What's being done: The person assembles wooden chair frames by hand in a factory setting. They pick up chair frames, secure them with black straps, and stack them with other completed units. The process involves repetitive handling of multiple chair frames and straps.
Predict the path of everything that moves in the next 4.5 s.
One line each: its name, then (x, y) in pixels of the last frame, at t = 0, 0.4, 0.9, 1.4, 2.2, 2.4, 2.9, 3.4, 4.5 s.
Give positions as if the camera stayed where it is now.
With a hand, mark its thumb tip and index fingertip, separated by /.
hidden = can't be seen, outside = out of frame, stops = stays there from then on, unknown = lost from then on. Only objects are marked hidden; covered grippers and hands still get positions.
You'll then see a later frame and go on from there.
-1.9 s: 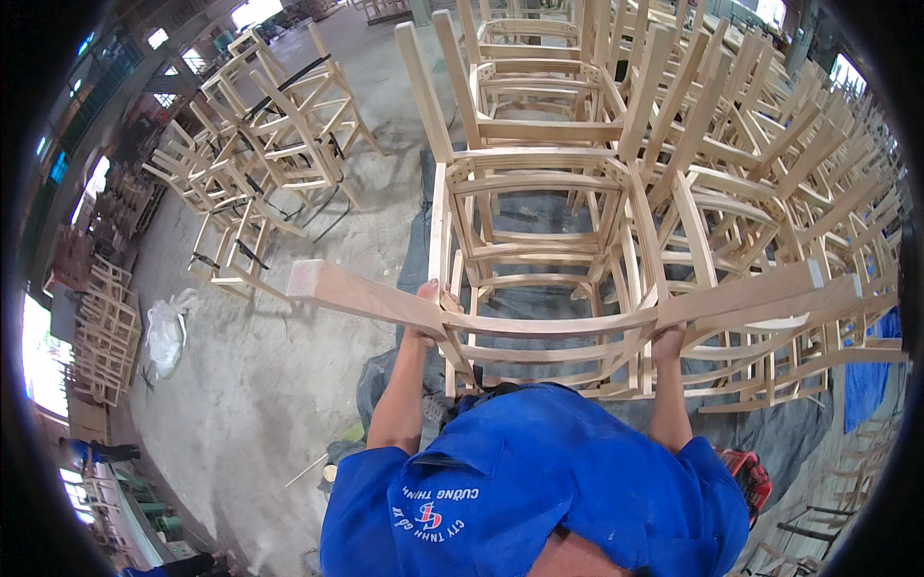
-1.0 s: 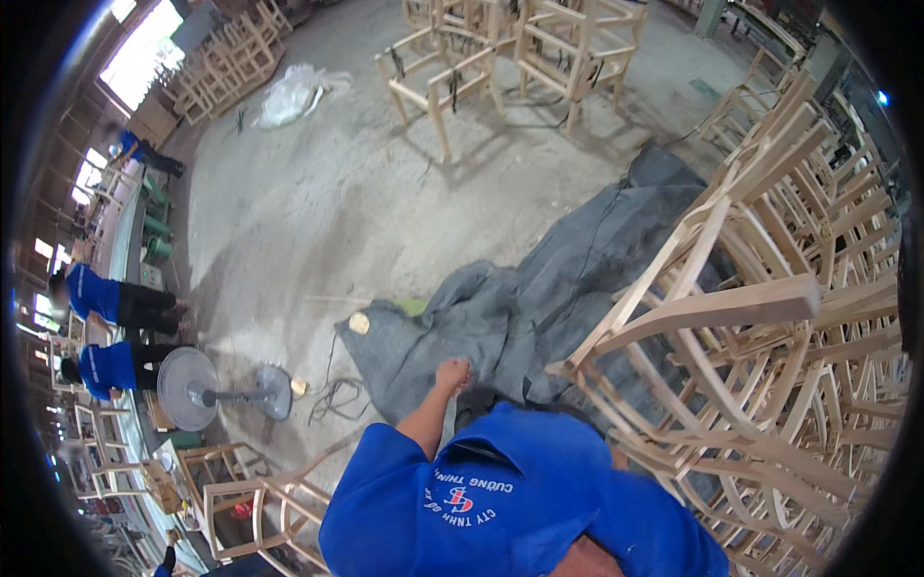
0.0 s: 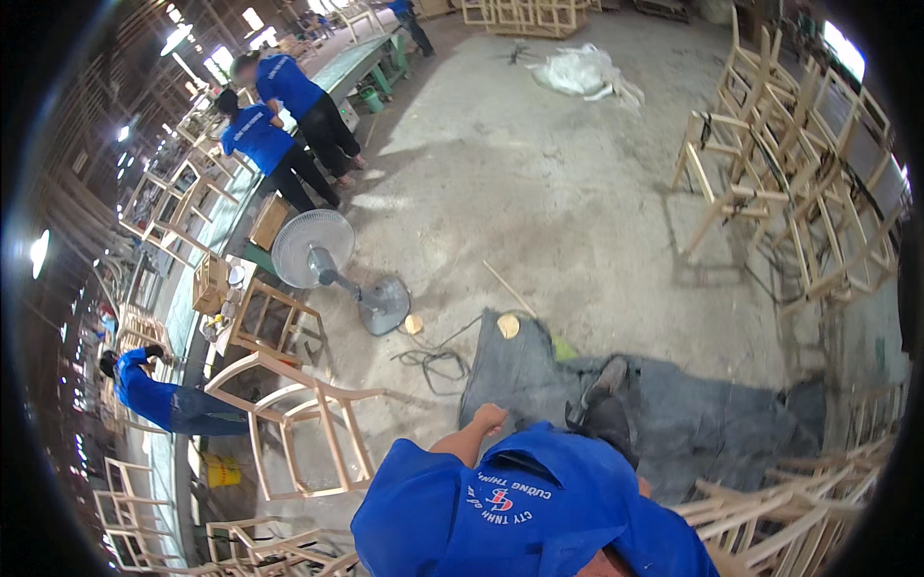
wooden chair frame: (733, 176) (733, 176) (733, 176) (733, 176) (733, 176) (733, 176) (742, 170) (724, 192) (719, 205)
long black ratchet strap: (771, 164) (771, 164) (771, 164) (771, 164) (771, 164) (771, 164) (771, 164) (771, 164) (720, 237)
left hand: (508, 414)/(506, 424) (591, 305)/(590, 316) (611, 299)/(603, 304) (663, 220)/(659, 225) (666, 183)/(660, 186) (682, 151)/(678, 156) (643, 128)/(637, 130) (659, 114)/(654, 117) (737, 240)/(740, 232)
right hand: (626, 479)/(627, 477) (688, 413)/(683, 415) (715, 375)/(711, 375) (706, 349)/(701, 350) (708, 284)/(701, 288) (725, 256)/(719, 255) (734, 205)/(737, 214) (691, 218)/(694, 224) (705, 242)/(698, 252)

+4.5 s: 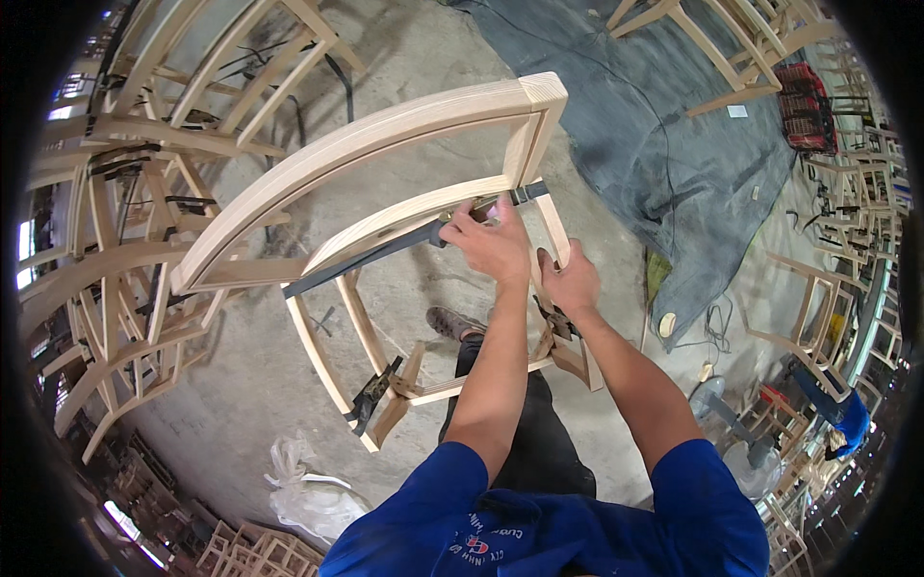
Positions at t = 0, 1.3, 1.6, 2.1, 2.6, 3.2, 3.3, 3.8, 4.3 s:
long black ratchet strap: (440, 231) (443, 243) (475, 269) (504, 280) (573, 256) (702, 369) (712, 405) (527, 438) (580, 452)
left hand: (508, 201)/(469, 205) (413, 222)/(433, 232) (480, 268)/(496, 278) (499, 281)/(494, 278) (303, 383)/(283, 364) (589, 450)/(588, 431) (512, 439)/(510, 422) outside (527, 486)/(525, 484)
right hand: (544, 255)/(564, 252) (547, 257)/(566, 248) (526, 267)/(531, 231) (551, 296)/(537, 273) (678, 278)/(688, 259) unknown

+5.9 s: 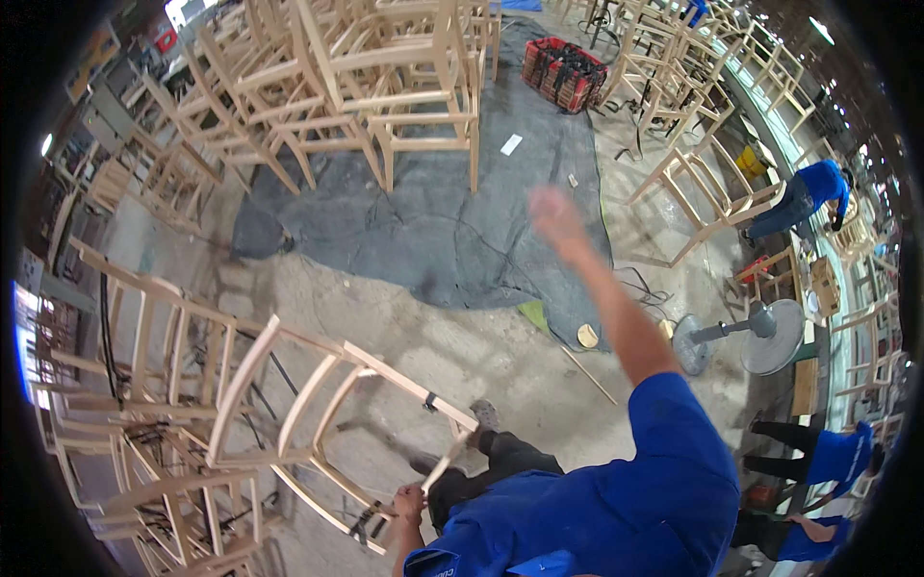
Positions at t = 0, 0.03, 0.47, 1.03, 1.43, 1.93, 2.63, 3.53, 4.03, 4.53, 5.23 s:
wooden chair frame: (344, 433) (344, 429) (339, 431) (339, 430) (346, 413) (343, 413) stops
black ratchet strap: (430, 402) (430, 402) (430, 402) (439, 402) (442, 406) (454, 410) (448, 408) (432, 404) (448, 407) (447, 428) (487, 375)
left hand: (415, 472)/(417, 475) (419, 473)/(421, 476) (413, 436)/(419, 439) (419, 396)/(427, 402) (413, 412)/(423, 409) (422, 399)/(432, 398) (442, 413)/(438, 408) (437, 419)/(435, 415) (435, 418)/(446, 424) (447, 431)/(447, 425) (530, 450)/(529, 428)
right hand: (554, 186)/(552, 178) (529, 237)/(527, 233) (477, 412)/(478, 407) (454, 387)/(458, 392) (457, 388)/(463, 397) (456, 389)/(459, 398) (459, 389)/(462, 396) (429, 426)/(427, 421) (461, 418)/(443, 409) (459, 427)/(437, 430) (518, 417)/(499, 389)

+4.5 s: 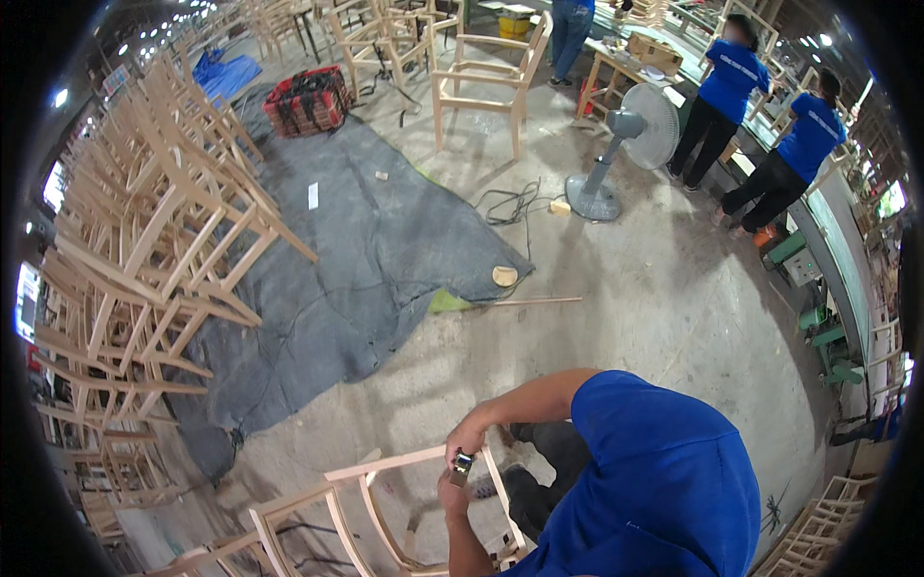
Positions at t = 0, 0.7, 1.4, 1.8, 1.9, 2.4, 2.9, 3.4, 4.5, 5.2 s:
wooden chair frame: (383, 519) (383, 519) (383, 519) (383, 519) (383, 519) (383, 519) (387, 555) (409, 550) (407, 550) (404, 541)
black ratchet strap: (461, 466) (408, 409) (450, 394) (493, 357) (511, 368) (517, 330) (320, 196) hidden hidden hidden
left hand: (463, 467)/(459, 464) (533, 421)/(514, 404) (468, 402)/(456, 385) (505, 403)/(490, 375) (485, 416)/(466, 392) (463, 514)/(451, 514) (482, 512)/(482, 513) (520, 549)/(522, 547) outside outside
right hand: (469, 456)/(456, 474) (435, 431)/(394, 423) (455, 373)/(441, 394) (484, 359)/(474, 364) (512, 358)/(503, 358) (516, 307)/(516, 296) (291, 152)/(288, 150) (480, 455)/(480, 454) (497, 559)/(492, 556) (503, 572)/(506, 563)

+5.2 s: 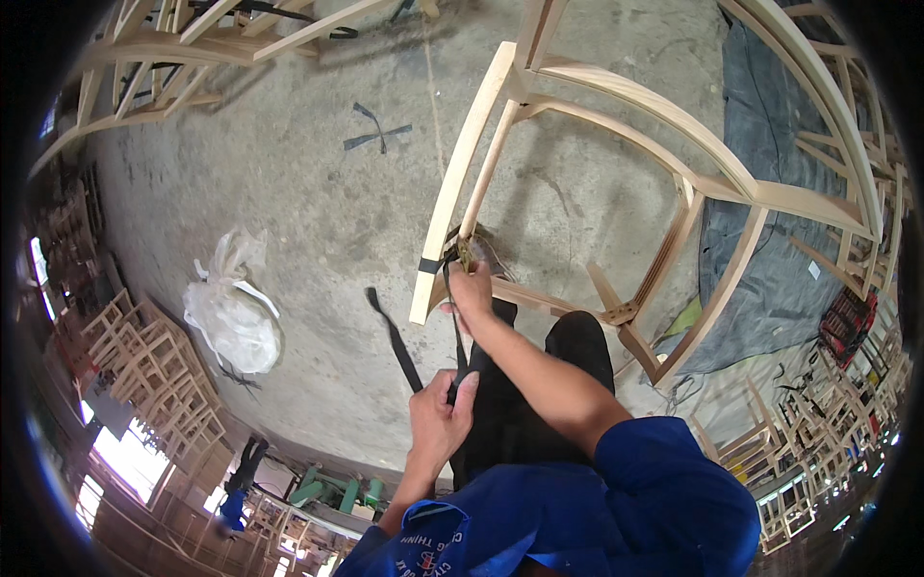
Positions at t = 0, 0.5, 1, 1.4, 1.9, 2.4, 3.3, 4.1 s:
black ratchet strap: (453, 296) (427, 299) (492, 273) (482, 240) (460, 290) (327, 312) outside (634, 533)
left hand: (472, 376)/(463, 380) (421, 365)/(420, 375) (496, 367)/(486, 355) (496, 264)/(489, 249) (393, 308)/(390, 317) (172, 412)/(189, 411) (625, 478)/(672, 451) (646, 495)/(652, 483)
right hand: (452, 260)/(460, 262) (452, 242)/(444, 247) (523, 267)/(529, 269) (535, 242)/(541, 242) (538, 252)/(537, 259) (532, 249)/(533, 253) outside (655, 522)/(656, 510)

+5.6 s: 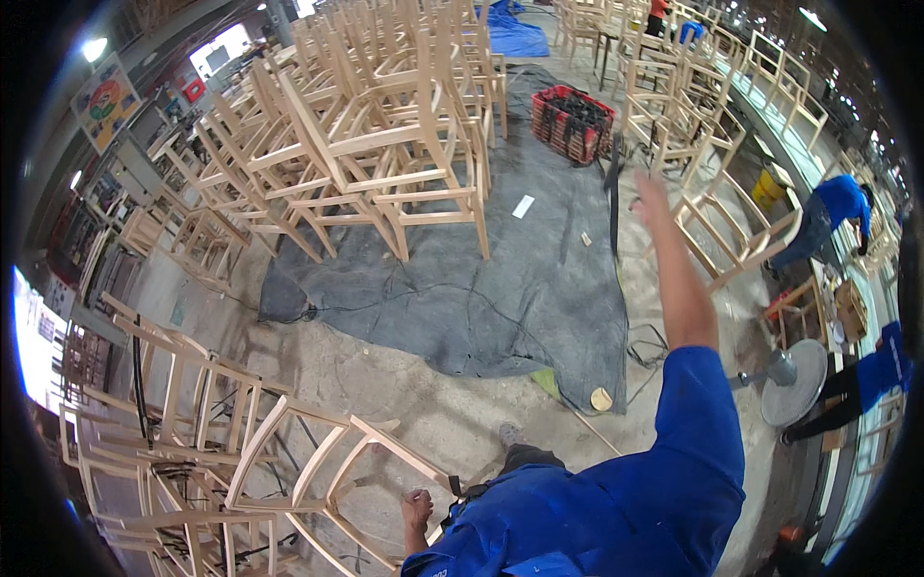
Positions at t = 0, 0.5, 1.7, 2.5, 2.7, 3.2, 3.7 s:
wooden chair frame: (346, 483) (346, 483) (362, 501) (379, 318) (396, 292) (391, 288) (373, 271)
left hand: (428, 486)/(432, 488) (372, 501)/(366, 502) (301, 494)/(280, 480) (316, 244)/(292, 254) (326, 225)/(308, 238) (309, 282)/(291, 279) (279, 267)/(275, 267)
right hand: (632, 165)/(644, 168) (506, 422)/(512, 418) (544, 486)/(542, 488) (553, 471)/(553, 474) (575, 365)/(573, 368) (547, 384)/(547, 388) (438, 341)/(438, 344)

